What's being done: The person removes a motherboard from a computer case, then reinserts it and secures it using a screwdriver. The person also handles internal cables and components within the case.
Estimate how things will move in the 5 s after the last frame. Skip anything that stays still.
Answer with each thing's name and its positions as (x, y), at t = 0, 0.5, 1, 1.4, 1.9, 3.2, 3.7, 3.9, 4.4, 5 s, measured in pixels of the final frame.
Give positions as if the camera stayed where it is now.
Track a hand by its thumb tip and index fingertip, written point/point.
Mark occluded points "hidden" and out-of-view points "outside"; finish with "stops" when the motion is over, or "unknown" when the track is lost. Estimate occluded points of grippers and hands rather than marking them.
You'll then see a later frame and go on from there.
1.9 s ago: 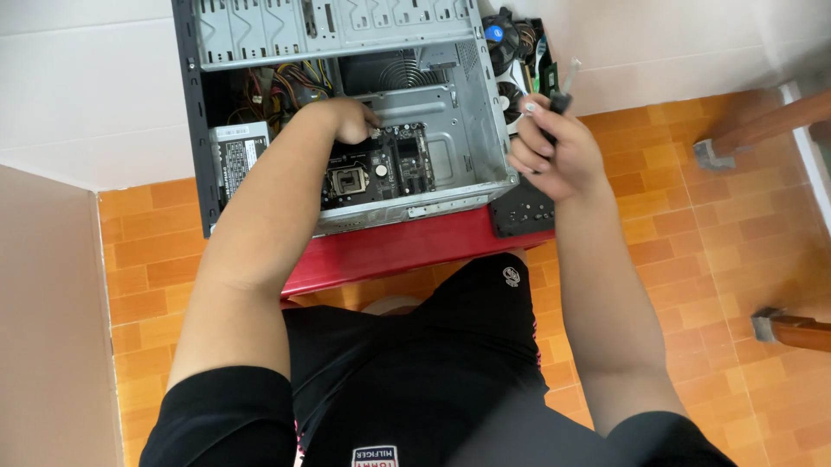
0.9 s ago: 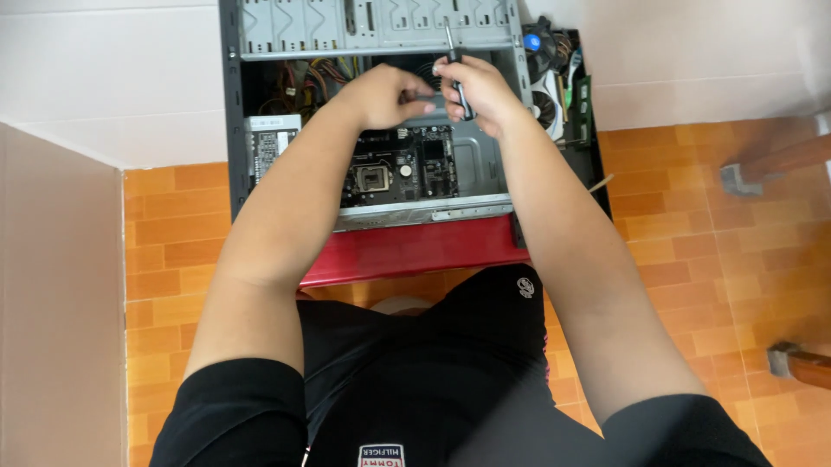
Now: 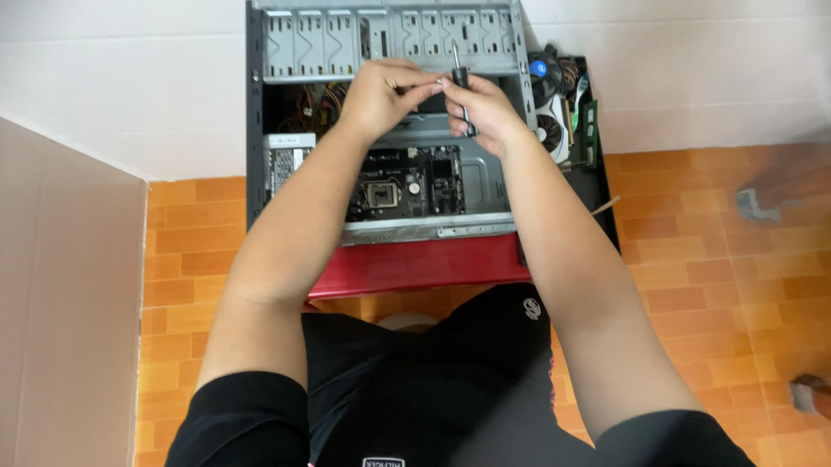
black-handled screwdriver: (462, 87) (445, 89) (436, 87) (437, 88) (430, 94) (443, 142) (434, 137) (428, 144) stops
small silver screw: (440, 82) (420, 68) (417, 71) (416, 72) (415, 83) hidden hidden hidden hidden hidden
left hand: (441, 90)/(448, 76) (423, 72)/(419, 68) (416, 73)/(415, 70) (415, 74)/(413, 74) (415, 83)/(416, 81) (415, 160)/(414, 146) (409, 159)/(415, 149) (401, 159)/(410, 150) (394, 152)/(412, 153) (396, 151)/(406, 157)
right hand: (442, 82)/(440, 88) (442, 77)/(436, 92) (435, 89)/(427, 90) (433, 92)/(425, 90) (431, 95)/(420, 91) (443, 149)/(437, 144) (448, 132)/(448, 141) (443, 134)/(447, 141) (440, 139)/(440, 142) (436, 129)/(438, 133)

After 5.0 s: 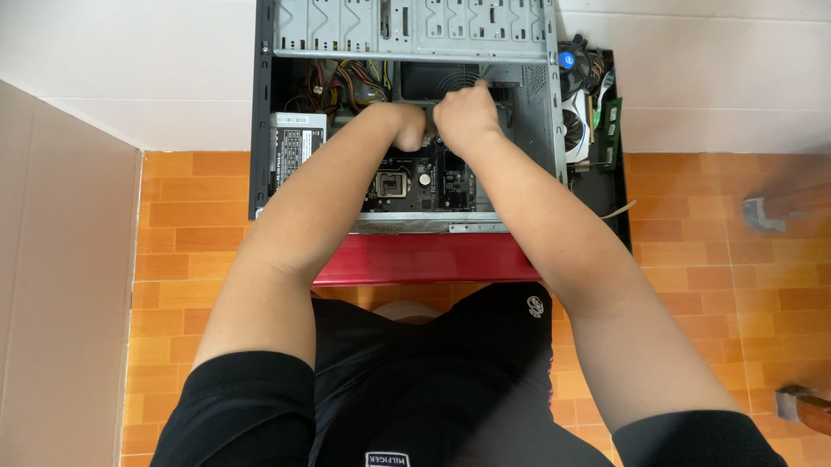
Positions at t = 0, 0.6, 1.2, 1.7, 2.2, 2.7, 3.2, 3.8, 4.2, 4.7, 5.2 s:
black-handled screwdriver: (438, 134) (440, 118) (447, 115) (435, 107) (435, 104) (435, 105) (431, 110) (430, 113) (436, 110) (438, 107) (435, 113)
right hand: (455, 121)/(455, 125) (457, 120)/(448, 117) (449, 124)/(437, 109) (442, 114)/(426, 88) (438, 102)/(435, 89) (439, 103)/(434, 94) (438, 102)/(435, 104) (435, 116)/(427, 99) (439, 109)/(438, 94) stops

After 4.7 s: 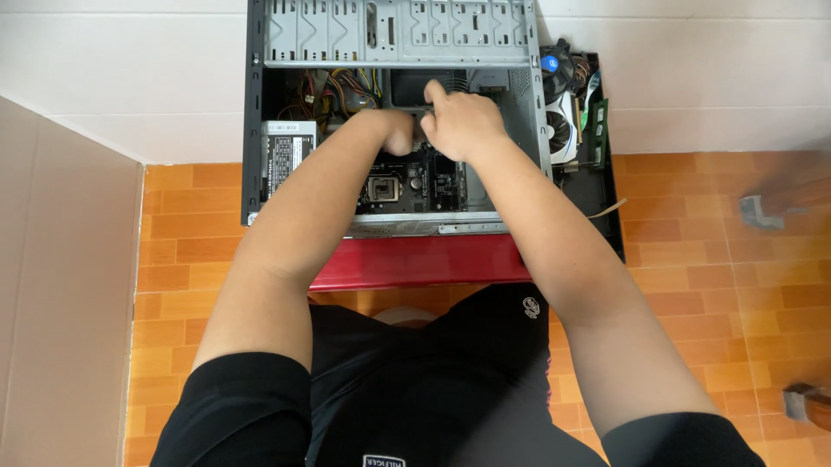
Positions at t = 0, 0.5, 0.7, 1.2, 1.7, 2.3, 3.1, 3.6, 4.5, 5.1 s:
right hand: (431, 113)/(434, 100) (427, 109)/(431, 104) (429, 120)/(427, 104) (429, 112)/(435, 104) (420, 113)/(429, 116) (427, 109)/(436, 111) (421, 121)/(429, 111) (423, 115)/(429, 112) (423, 114)/(430, 107) (422, 131)/(428, 110)

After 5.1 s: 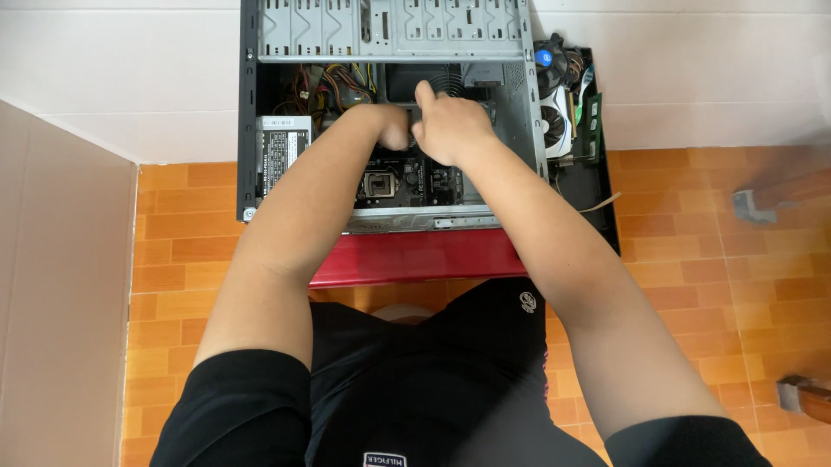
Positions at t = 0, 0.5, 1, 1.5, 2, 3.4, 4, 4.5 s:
right hand: (418, 125)/(424, 104) (424, 104)/(432, 100) (418, 108)/(434, 109) (425, 114)/(429, 115) (419, 105)/(427, 109) (427, 130)/(430, 114) (416, 116)/(427, 107) (420, 110)/(430, 105)

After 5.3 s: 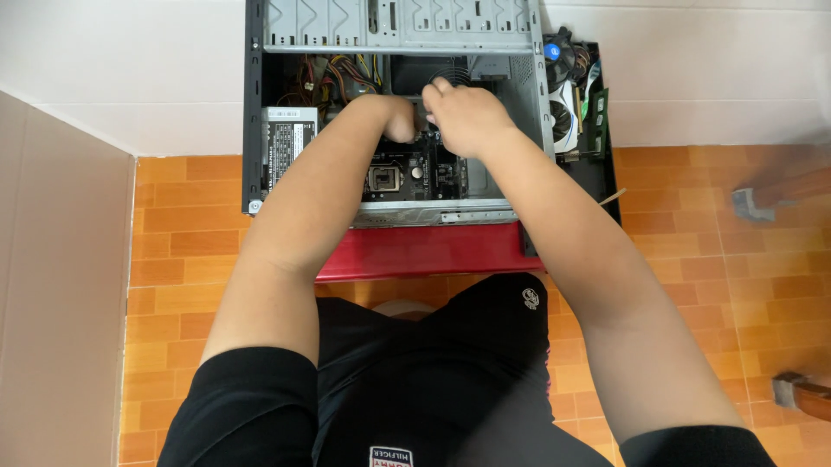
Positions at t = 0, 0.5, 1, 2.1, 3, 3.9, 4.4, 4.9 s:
black-handled screwdriver: (430, 114) (422, 116) (420, 112) (437, 112) (434, 111) (449, 106) (475, 83) (638, 145)
left hand: (407, 137)/(405, 134) (408, 139)/(405, 134) (402, 135)/(401, 138) (405, 138)/(410, 134) (404, 142)/(400, 136) (376, 124)/(373, 133) (390, 135)/(382, 124) (400, 135)/(383, 118)
right hand: (434, 115)/(437, 110) (426, 121)/(433, 114) (422, 112)/(432, 113) (431, 119)/(439, 104) (431, 116)/(436, 113) (443, 104)/(449, 105) (469, 81)/(469, 73) (689, 146)/(664, 129)

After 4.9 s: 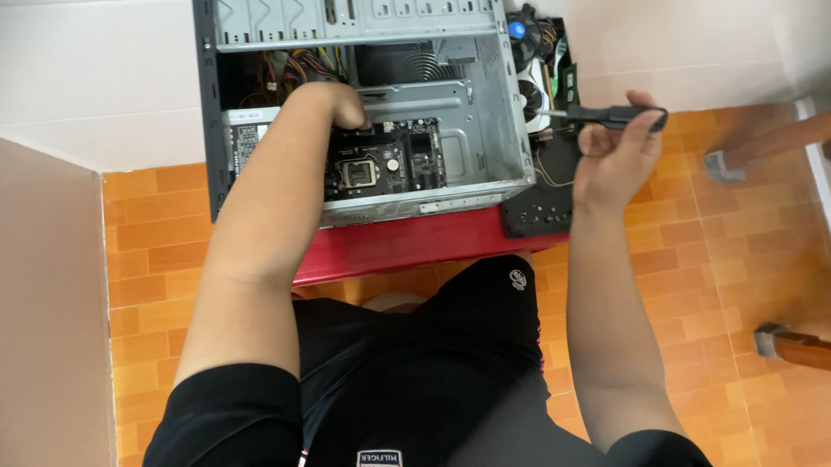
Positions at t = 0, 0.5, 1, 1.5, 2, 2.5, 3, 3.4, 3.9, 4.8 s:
black-handled screwdriver: (605, 117) (600, 172) (554, 205) (540, 211) (536, 209) (571, 105) (440, 49) (434, 75) (437, 79) (440, 50)
small silver screw: hidden hidden hidden hidden (525, 211) (543, 91) (411, 37) (404, 79) (404, 81) (395, 84)
left hand: (369, 127)/(350, 111) (372, 123)/(360, 113) (372, 124)/(363, 116) (373, 124)/(362, 115) (372, 123)/(365, 116) (369, 118)/(368, 107) (381, 93)/(390, 79) (399, 88)/(406, 77) (402, 86)/(402, 84) (395, 81)/(397, 84)
right hand: (655, 114)/(629, 99) (576, 165)/(575, 163) (542, 209)/(547, 214) (526, 216)/(528, 210) (527, 212)/(533, 209) (544, 90)/(545, 91) (409, 37)/(407, 34) (407, 76)/(415, 83) (403, 79)/(443, 64) (445, 7)/(423, 42)

